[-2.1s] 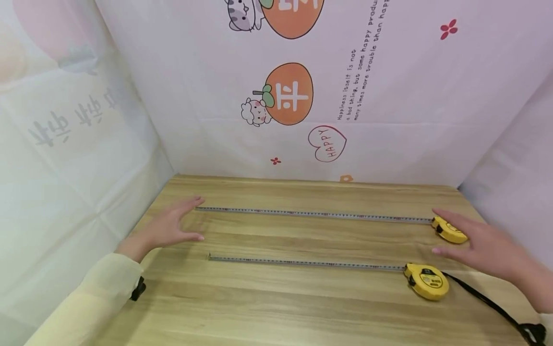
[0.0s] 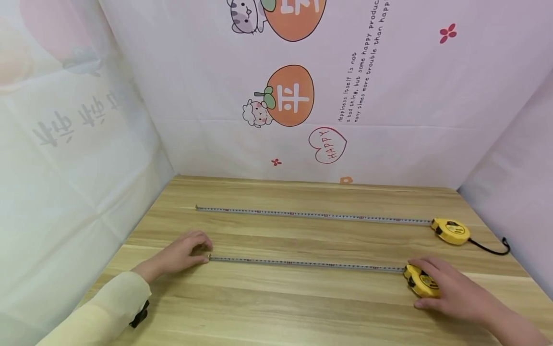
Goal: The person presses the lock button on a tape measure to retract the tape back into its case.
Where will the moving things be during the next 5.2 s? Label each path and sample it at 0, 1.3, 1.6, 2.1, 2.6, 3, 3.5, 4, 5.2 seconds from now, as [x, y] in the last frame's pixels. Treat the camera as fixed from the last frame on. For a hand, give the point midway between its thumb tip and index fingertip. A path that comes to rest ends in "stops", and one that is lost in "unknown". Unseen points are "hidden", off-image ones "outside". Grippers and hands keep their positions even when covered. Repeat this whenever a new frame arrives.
yellow tape measure with black strap: [423, 282] [422, 280] [422, 275] [427, 265] [431, 251] [432, 245] [434, 240] [437, 236] [437, 236]
left hand: [216, 256] [219, 254] [219, 253] [218, 246] [216, 234] [215, 226] [215, 221] [215, 216] [216, 215]
right hand: [415, 282] [418, 281] [420, 276] [427, 262] [430, 250] [428, 243] [432, 240] [433, 236] [425, 249]

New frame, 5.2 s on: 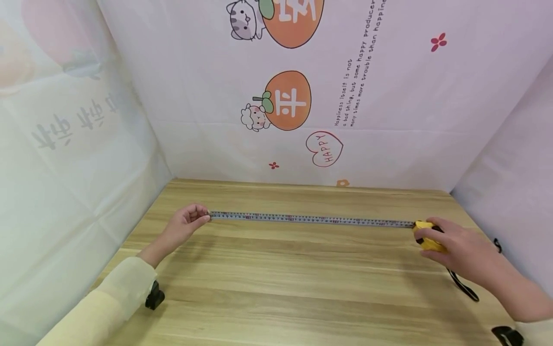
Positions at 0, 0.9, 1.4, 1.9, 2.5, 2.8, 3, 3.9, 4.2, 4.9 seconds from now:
right hand: [419, 249] [425, 241] [424, 241] [423, 241] [425, 238] stops

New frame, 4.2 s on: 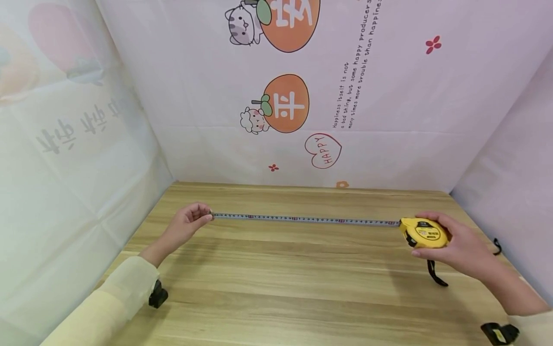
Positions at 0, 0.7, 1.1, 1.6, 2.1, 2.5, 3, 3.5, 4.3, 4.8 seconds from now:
yellow tape measure with black strap: [424, 233] [423, 235] [423, 236] [419, 237] [413, 234] [412, 234] [408, 233] [403, 231] [397, 231] [395, 232]
left hand: [217, 216] [218, 216] [218, 216] [219, 215] [220, 215] [221, 215] [222, 215] [226, 215] stops
right hand: [420, 233] [421, 235] [422, 236] [419, 237] [413, 235] [413, 235] [411, 233] [407, 232] [402, 232] [400, 233]

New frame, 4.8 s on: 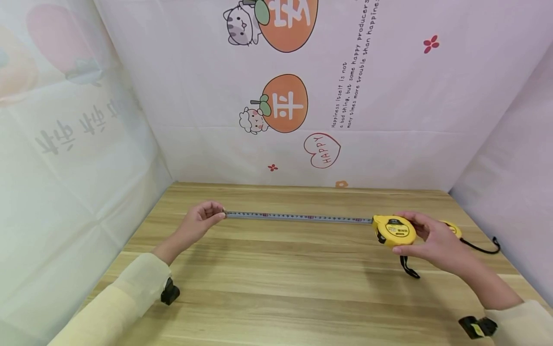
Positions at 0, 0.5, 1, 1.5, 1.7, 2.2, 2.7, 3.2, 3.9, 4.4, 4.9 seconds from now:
yellow tape measure with black strap: [395, 231] [394, 231] [393, 230] [388, 230] [386, 230] [383, 229] [381, 229] [377, 228] [373, 227] [370, 227] [369, 228]
left hand: [230, 214] [233, 214] [236, 214] [239, 214] [241, 213] [241, 213] [242, 214] [244, 215] [244, 216] stops
right hand: [400, 232] [398, 232] [396, 232] [392, 231] [391, 230] [388, 230] [386, 230] [381, 228] [378, 228] [374, 228] [372, 229]

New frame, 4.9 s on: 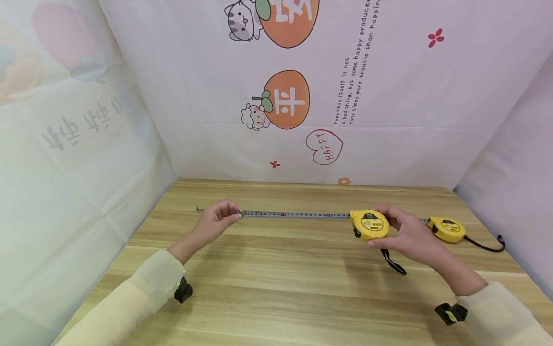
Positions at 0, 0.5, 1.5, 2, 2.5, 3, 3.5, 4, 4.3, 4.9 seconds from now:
yellow tape measure with black strap: [370, 225] [365, 225] [355, 226] [355, 226] [352, 225] [350, 225] [348, 225] stops
left hand: [246, 216] [248, 215] [249, 216] [251, 216] [253, 216] [254, 215] [256, 216] stops
right hand: [374, 226] [369, 225] [359, 227] [358, 228] [356, 227] [353, 227] [351, 228] stops

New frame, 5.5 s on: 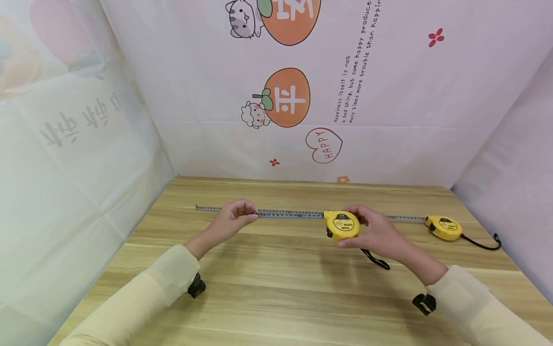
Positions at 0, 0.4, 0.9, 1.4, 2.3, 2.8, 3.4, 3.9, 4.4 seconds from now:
yellow tape measure with black strap: [342, 226] [340, 226] [338, 227] [335, 227] [333, 228] [332, 229] [330, 229] stops
left hand: [263, 216] [265, 216] [267, 217] [269, 218] [273, 219] [275, 219] [276, 220] stops
right hand: [345, 227] [343, 229] [339, 230] [338, 231] [336, 231] [335, 232] [333, 233] stops

